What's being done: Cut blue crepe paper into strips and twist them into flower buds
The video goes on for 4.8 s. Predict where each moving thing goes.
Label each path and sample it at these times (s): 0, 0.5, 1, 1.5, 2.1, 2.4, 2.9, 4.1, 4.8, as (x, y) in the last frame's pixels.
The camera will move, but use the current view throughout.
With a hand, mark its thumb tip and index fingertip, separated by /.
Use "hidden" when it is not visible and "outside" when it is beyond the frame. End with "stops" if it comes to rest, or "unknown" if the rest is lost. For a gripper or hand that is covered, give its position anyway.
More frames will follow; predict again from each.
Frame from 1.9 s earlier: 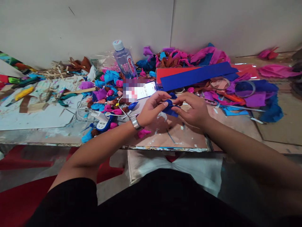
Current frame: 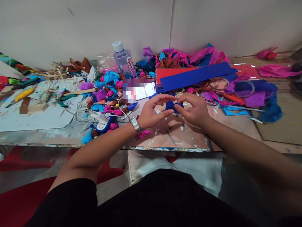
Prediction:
small twisted blue crepe paper bud: (171, 107) (170, 107) (170, 107) (170, 112) (173, 101) (172, 101) (172, 101) (171, 103) (170, 103)
left hand: (174, 113)/(173, 99) (172, 111)/(173, 97) (171, 112)/(176, 96) (172, 110)/(175, 93) (170, 102)/(165, 104) (169, 102)/(165, 104) (173, 105)/(165, 112) (168, 108)/(167, 110) (169, 107)/(166, 111)
right hand: (174, 105)/(178, 108) (173, 108)/(173, 106) (171, 109)/(176, 108) (169, 114)/(166, 105) (172, 106)/(176, 98) (171, 109)/(174, 101) (170, 110)/(175, 103) (168, 112)/(171, 105) (168, 112)/(171, 106)

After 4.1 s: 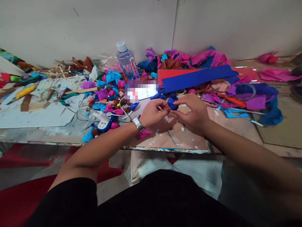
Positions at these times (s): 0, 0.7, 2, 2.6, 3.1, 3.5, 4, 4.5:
left hand: (170, 109)/(168, 111) (171, 108)/(167, 111) (171, 107)/(168, 105) (171, 106)/(168, 106) (170, 104)/(168, 102) (170, 105)/(169, 105) (170, 107)/(171, 107) (173, 109)/(171, 99)
right hand: (170, 113)/(173, 106) (170, 113)/(173, 107) (177, 101)/(175, 98) (177, 101)/(175, 97) (179, 99)/(178, 96) (177, 100)/(176, 98) stops

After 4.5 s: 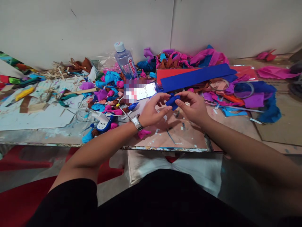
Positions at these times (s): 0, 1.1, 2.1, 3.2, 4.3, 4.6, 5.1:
small twisted blue crepe paper bud: (173, 103) (173, 106) (170, 107) (170, 109) (172, 107) stops
right hand: (174, 101)/(175, 97) (170, 111)/(170, 104) (170, 109)/(174, 107) (172, 109)/(176, 110) (176, 107)/(175, 107) (169, 114)/(173, 108) (172, 109)/(175, 108)

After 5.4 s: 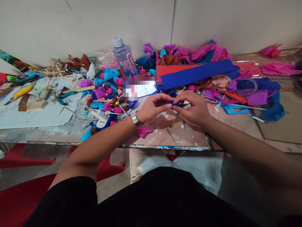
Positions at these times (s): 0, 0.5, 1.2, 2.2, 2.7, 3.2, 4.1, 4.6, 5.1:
small twisted blue crepe paper bud: (174, 105) (174, 104) (173, 104) (172, 105) (172, 105) (172, 108) (174, 111) stops
left hand: (172, 107)/(173, 101) (173, 108)/(173, 101) (175, 111)/(173, 100) (172, 107)/(171, 97) (171, 107)/(171, 100) (171, 106)/(172, 103) (173, 112)/(173, 109) (175, 113)/(174, 108) (174, 110)/(172, 106)
right hand: (171, 107)/(174, 105) (172, 105)/(174, 104) (172, 105)/(174, 103) (172, 105)/(174, 101) (170, 110)/(173, 102) (170, 108)/(172, 103) (166, 115)/(167, 122) (166, 117)/(166, 123) (165, 117)/(169, 123)

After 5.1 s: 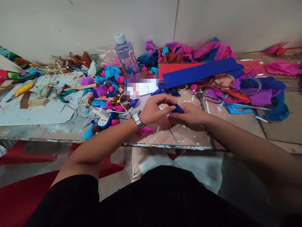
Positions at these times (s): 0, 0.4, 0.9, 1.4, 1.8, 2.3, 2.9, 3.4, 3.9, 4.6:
small twisted blue crepe paper bud: (177, 109) (176, 106) (173, 106) (174, 104) (174, 104) (173, 104) (173, 103) (173, 103) (173, 103) (173, 105)
left hand: (177, 109)/(175, 105) (175, 106)/(173, 102) (174, 105)/(172, 101) (175, 105)/(174, 100) (176, 105)/(173, 100) (174, 101)/(172, 98) (173, 100)/(171, 97) (173, 98)/(170, 97) (173, 100)/(171, 97) (175, 103)/(172, 100)
right hand: (167, 116)/(170, 122) (169, 112)/(170, 119) (172, 105)/(171, 105) (173, 104)/(173, 103) (174, 103)/(173, 103) (176, 104)/(171, 101) (173, 107)/(171, 100) (175, 106)/(170, 101) (179, 103)/(171, 101) (174, 106)/(173, 101)

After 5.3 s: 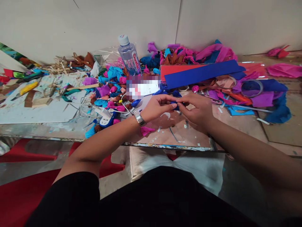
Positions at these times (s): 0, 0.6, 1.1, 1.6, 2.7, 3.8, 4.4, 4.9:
left hand: (180, 107)/(178, 102) (175, 100)/(172, 99) (176, 100)/(173, 99) (176, 102)/(174, 99) (179, 105)/(175, 102) (172, 109)/(175, 102) (177, 106)/(175, 95) (179, 102)/(170, 103)
right hand: (178, 103)/(175, 104) (174, 114)/(171, 103) (177, 108)/(173, 106) (176, 108)/(174, 108) (173, 106)/(178, 105) (172, 107)/(175, 105) (171, 108)/(176, 109) (173, 105)/(176, 108)

